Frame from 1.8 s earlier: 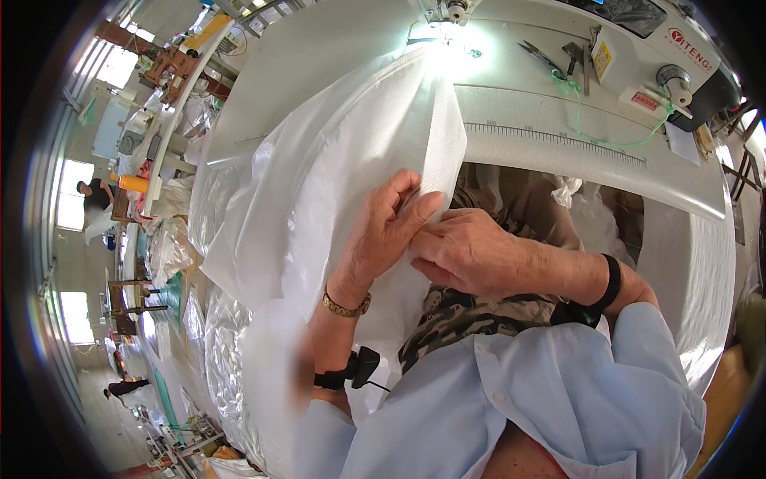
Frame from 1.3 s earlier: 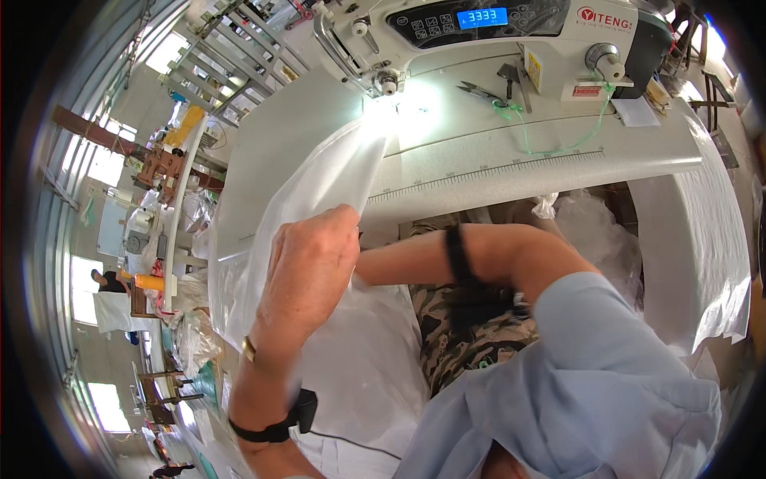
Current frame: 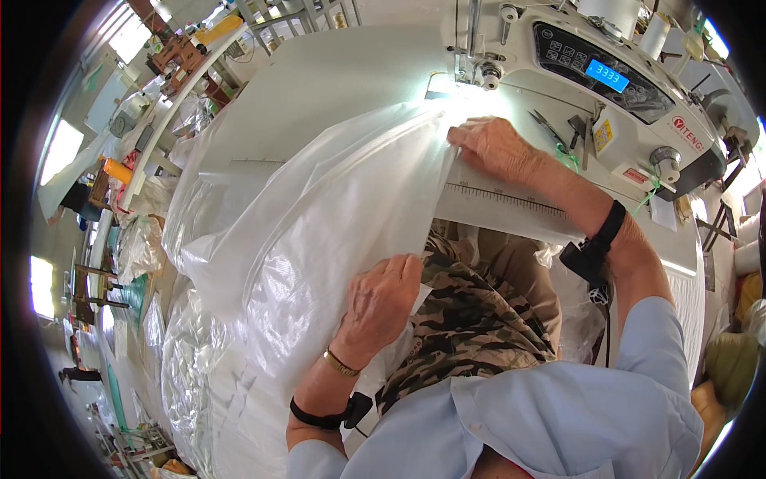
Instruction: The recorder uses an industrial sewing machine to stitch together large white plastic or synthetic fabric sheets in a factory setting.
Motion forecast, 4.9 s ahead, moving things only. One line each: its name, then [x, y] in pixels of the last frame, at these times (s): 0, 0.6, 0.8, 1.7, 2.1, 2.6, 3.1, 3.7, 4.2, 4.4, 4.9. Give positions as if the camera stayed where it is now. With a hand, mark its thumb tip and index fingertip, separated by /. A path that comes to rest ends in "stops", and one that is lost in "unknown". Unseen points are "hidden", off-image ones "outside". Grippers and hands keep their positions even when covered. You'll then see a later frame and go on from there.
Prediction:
large white plastic fabric sheet: [335, 228] [331, 251] [330, 255] [333, 252] [332, 254] [356, 237] [355, 225] [349, 222] [356, 202] [349, 193] [344, 189]
left hand: [410, 275]/[409, 276] [420, 286]/[434, 252] [426, 293]/[433, 247] [419, 249]/[414, 244] [405, 254]/[410, 229] [456, 265]/[466, 243] [444, 261]/[455, 243] [443, 246]/[452, 230] [445, 214]/[442, 220] [446, 184]/[443, 186] [456, 151]/[454, 140]
right hand: [467, 157]/[455, 147] [470, 129]/[461, 126] [461, 129]/[457, 124] [465, 130]/[457, 128] [456, 124]/[457, 121] [458, 139]/[473, 117] [456, 145]/[464, 124] [459, 136]/[462, 124] [464, 137]/[460, 127] stops

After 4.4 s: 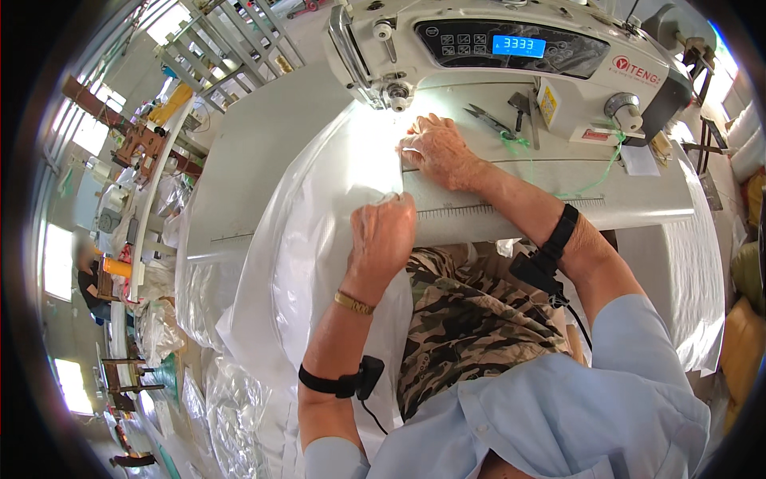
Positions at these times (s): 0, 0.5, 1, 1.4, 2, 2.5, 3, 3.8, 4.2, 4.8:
large white plastic fabric sheet: [317, 245] [313, 241] [326, 272] [326, 262] [314, 264] [347, 233] [326, 233] [316, 251] [316, 240] [320, 236]
black sewing machine handwheel: hidden hidden hidden hidden hidden hidden [686, 98] [673, 82] [675, 89] [686, 94]
left hand: [401, 211]/[400, 213] [404, 174]/[401, 163] [303, 173]/[285, 154] [319, 175]/[297, 156] [328, 185]/[323, 174] [322, 185]/[322, 179] [389, 181]/[367, 157] [397, 162]/[397, 165] [393, 164]/[389, 155] [399, 164]/[396, 153]
right hand: [409, 157]/[403, 150] [414, 153]/[408, 148] [417, 149]/[407, 143] [424, 145]/[412, 137] [429, 154]/[414, 146] [427, 161]/[410, 153] [442, 191]/[425, 168] [672, 41]/[655, 47] [681, 60]/[669, 50] [694, 76]/[681, 58]

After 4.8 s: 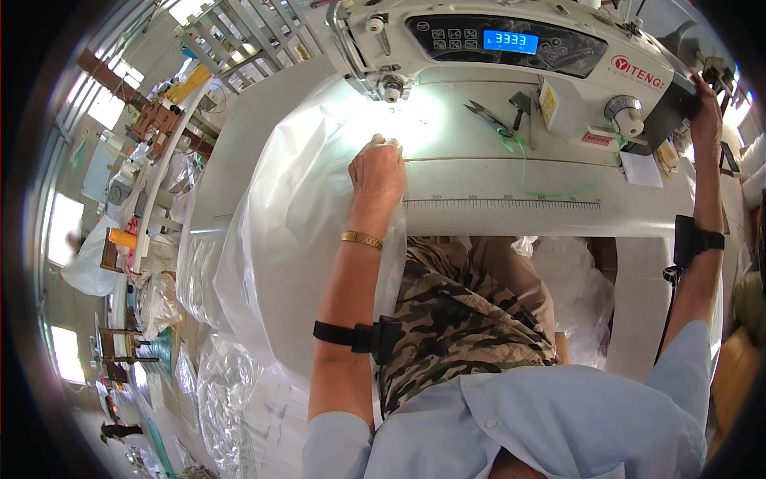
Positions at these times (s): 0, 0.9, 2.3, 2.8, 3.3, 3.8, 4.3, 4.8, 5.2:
large white plastic fabric sheet: [309, 228] [303, 258] [340, 282] [337, 280] [265, 274] [279, 243] [306, 256] [305, 254] [310, 243]
left hand: [389, 160]/[387, 150] [381, 213]/[386, 202] [289, 265]/[291, 261] [266, 282]/[267, 273] [160, 157]/[160, 143] [378, 141]/[364, 139] [391, 181]/[360, 167] [409, 189]/[371, 162] [406, 165]/[379, 135]
right hand: [698, 84]/[686, 66] [464, 179]/[449, 163] [429, 264]/[420, 248] [365, 189]/[351, 159] [342, 180]/[362, 165] [378, 164]/[392, 174] [413, 176]/[433, 174] [421, 179]/[411, 172] [419, 162]/[418, 160]

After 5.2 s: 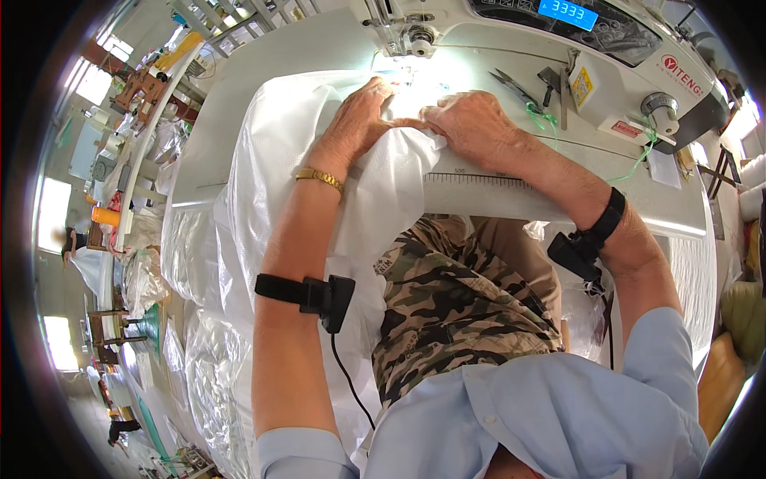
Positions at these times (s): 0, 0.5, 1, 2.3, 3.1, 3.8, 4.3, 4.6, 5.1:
large white plastic fabric sheet: [311, 210] [323, 199] [305, 205] [302, 196] [303, 183] [304, 172] [295, 193] [303, 176] [307, 166]
left hand: [427, 129]/[396, 93] [421, 111]/[398, 82] [440, 117]/[398, 98] [439, 115]/[387, 58] [436, 119]/[418, 76] [437, 117]/[403, 71] [466, 107]/[433, 60] [439, 118]/[400, 67] [436, 121]/[396, 76]
right hand: [442, 126]/[440, 124] [431, 113]/[427, 112] [446, 94]/[440, 88] [427, 76]/[413, 76] [452, 89]/[447, 75] outside unknown

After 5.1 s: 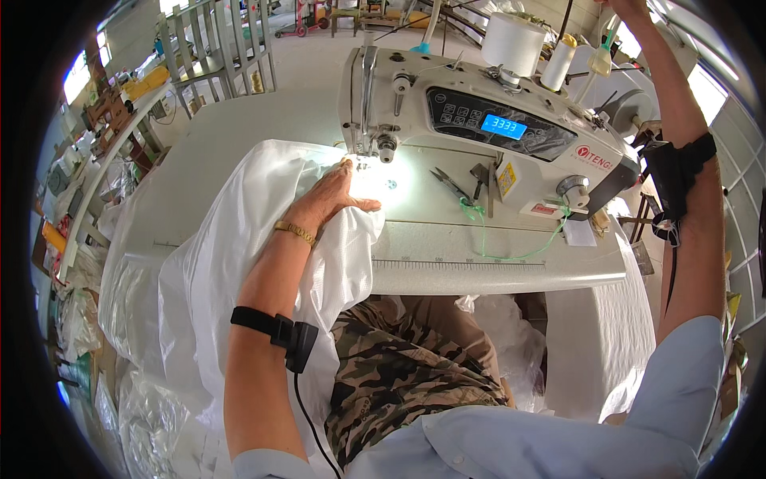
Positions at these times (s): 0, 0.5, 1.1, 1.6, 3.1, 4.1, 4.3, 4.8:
large white plastic fabric sheet: [263, 239] [256, 247] [267, 245] [261, 252] [252, 256] [243, 250] [257, 241] [264, 273]
left hand: [381, 210]/[349, 165] [383, 208]/[356, 161] [381, 211]/[355, 155] [370, 205]/[343, 152] [327, 173]/[331, 154] [342, 176]/[345, 166] [348, 170]/[350, 154] [392, 315]/[396, 298]
right hand: outside [418, 209]/[404, 196] [386, 209]/[375, 193] [381, 212]/[371, 197] [357, 228]/[359, 228] [362, 225]/[362, 219] [372, 223]/[375, 214] [364, 220]/[372, 218]

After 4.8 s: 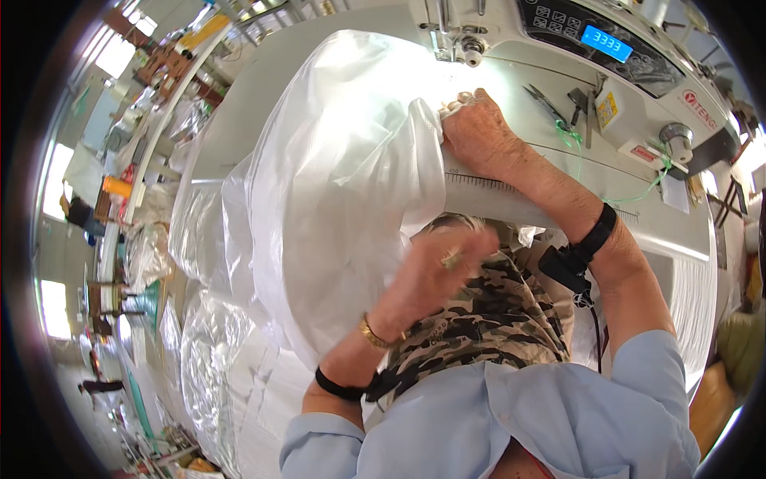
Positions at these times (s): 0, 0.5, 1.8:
large white plastic fabric sheet: [335, 192] [304, 193] [259, 132]
left hand: [471, 243]/[478, 224] [350, 290]/[337, 262] [374, 211]/[372, 202]
right hand: [446, 137]/[456, 135] [445, 134]/[446, 128] [409, 185]/[428, 174]

